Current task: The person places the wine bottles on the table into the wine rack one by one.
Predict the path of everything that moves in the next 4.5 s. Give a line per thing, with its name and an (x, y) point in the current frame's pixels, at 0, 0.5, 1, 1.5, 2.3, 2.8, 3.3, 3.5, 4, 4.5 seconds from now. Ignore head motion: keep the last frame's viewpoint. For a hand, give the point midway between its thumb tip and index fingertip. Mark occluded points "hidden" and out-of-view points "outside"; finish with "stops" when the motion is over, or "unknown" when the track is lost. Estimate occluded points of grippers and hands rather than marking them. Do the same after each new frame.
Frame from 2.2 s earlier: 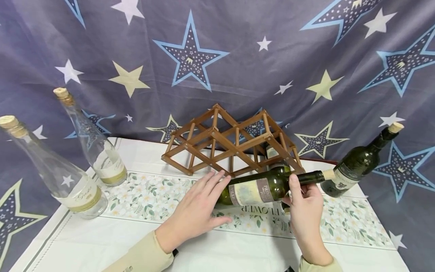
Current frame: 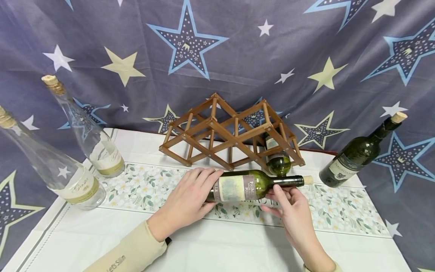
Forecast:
green wine bottle with cream and mauve label: (249, 187) (245, 187) (244, 191) (244, 196) (247, 198) (250, 198) (258, 196) (264, 196) (276, 194) (288, 189)
left hand: (215, 186) (210, 185) (209, 188) (208, 191) (211, 192) (210, 190) (206, 188) (204, 187) (199, 187) (195, 189)
right hand: (268, 184) (274, 192) (271, 186) (261, 190) (265, 197) (266, 199) (275, 199) (281, 200) (291, 201) (304, 203)

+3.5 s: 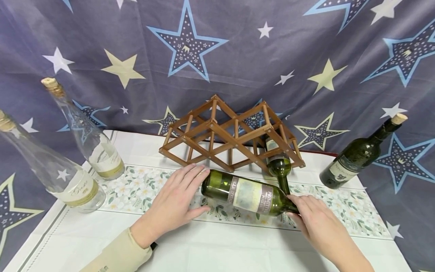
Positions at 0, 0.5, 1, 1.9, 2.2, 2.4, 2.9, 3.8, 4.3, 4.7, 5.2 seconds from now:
green wine bottle with cream and mauve label: (264, 198) (277, 195) (288, 191) (293, 181) (290, 180) (288, 178) (277, 173) (267, 161) (264, 153) (262, 147) (261, 142)
left hand: (204, 189) (199, 189) (195, 191) (192, 194) stops
right hand: (281, 202) (292, 203) (304, 204) (308, 204) (305, 203) (302, 202) (286, 202) (266, 189) (262, 179) (260, 173) (259, 167)

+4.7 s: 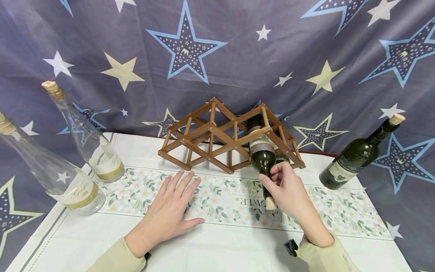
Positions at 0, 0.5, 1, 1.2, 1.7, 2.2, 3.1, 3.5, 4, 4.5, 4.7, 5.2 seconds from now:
green wine bottle with cream and mauve label: (262, 148) (260, 143) stops
right hand: (259, 174) (259, 168) (258, 163) (258, 162) (257, 160) (270, 160) (311, 163) (332, 165) (349, 163) (350, 161) stops

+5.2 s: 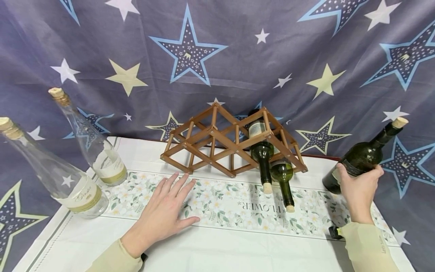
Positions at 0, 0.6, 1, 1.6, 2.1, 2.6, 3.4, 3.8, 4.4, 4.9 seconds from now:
green wine bottle with white and gray label: (359, 160) (362, 162) (367, 163) (372, 165) (366, 167) (354, 171) (321, 183) (304, 192) (280, 202) (263, 211)
right hand: (352, 162) (353, 164) (357, 166) (360, 168) (354, 171) (343, 176) (314, 187) (300, 195) (280, 206) (265, 213)

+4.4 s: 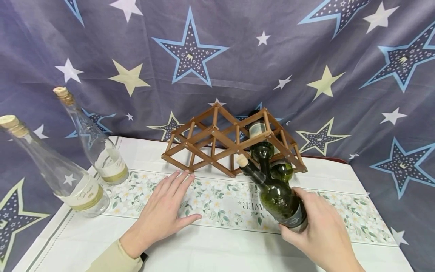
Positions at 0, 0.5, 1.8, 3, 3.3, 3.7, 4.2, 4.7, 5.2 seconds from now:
green wine bottle with white and gray label: (280, 201) (264, 210) (242, 220) (228, 220) (223, 219) (215, 211) (212, 209) (210, 204) (207, 197)
left hand: (192, 194) (192, 194) (205, 213) (200, 216) (195, 214) (186, 211) (183, 209) (180, 206) (176, 203)
right hand: (280, 205) (265, 212) (241, 221) (228, 220) (228, 218) (236, 216) (252, 206) (282, 193) (298, 187)

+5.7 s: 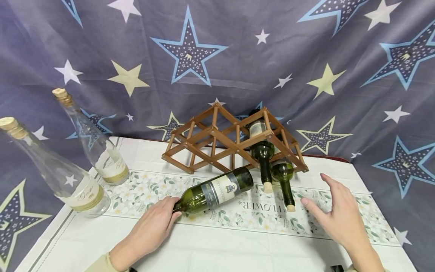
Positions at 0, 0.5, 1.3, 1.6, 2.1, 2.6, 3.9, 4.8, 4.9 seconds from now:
green wine bottle with white and gray label: (205, 195) (206, 195) (208, 191) (210, 190) (214, 193) (217, 193) (228, 190) (231, 184) (231, 183)
left hand: (176, 205) (176, 207) (180, 209) (183, 211) (187, 216) (193, 222) (209, 223) (219, 216) (219, 216)

